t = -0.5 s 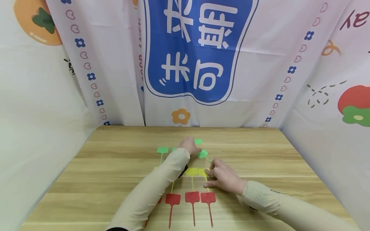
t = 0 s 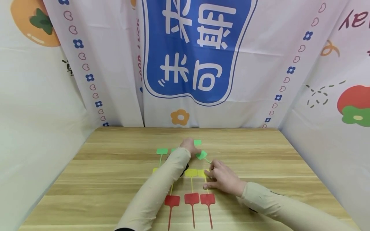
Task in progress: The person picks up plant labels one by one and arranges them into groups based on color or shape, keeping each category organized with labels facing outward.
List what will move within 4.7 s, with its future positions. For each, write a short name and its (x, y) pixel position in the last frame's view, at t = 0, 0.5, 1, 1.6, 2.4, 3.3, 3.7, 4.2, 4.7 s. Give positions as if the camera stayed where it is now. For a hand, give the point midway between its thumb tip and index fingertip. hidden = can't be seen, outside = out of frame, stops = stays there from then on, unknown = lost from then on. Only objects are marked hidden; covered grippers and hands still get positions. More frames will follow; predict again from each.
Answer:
green plastic plant label: (198, 144) (197, 143) (196, 143) (198, 142) (199, 142) (194, 137) (191, 149) (189, 152) (188, 153)
left hand: (192, 151) (191, 153) (190, 152) (190, 152) (190, 151) (189, 153) (188, 162) (185, 166) (185, 166)

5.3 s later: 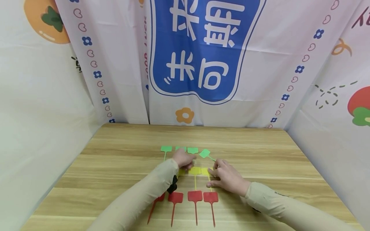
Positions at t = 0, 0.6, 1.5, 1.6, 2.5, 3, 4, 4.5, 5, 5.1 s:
green plastic plant label: (205, 155) (208, 153) (211, 151) (210, 151) hidden hidden (213, 152) (207, 149) stops
left hand: (190, 161) (201, 157) (206, 158) (205, 159) (205, 159) (205, 159) (204, 161) (200, 158) (202, 161) (202, 161)

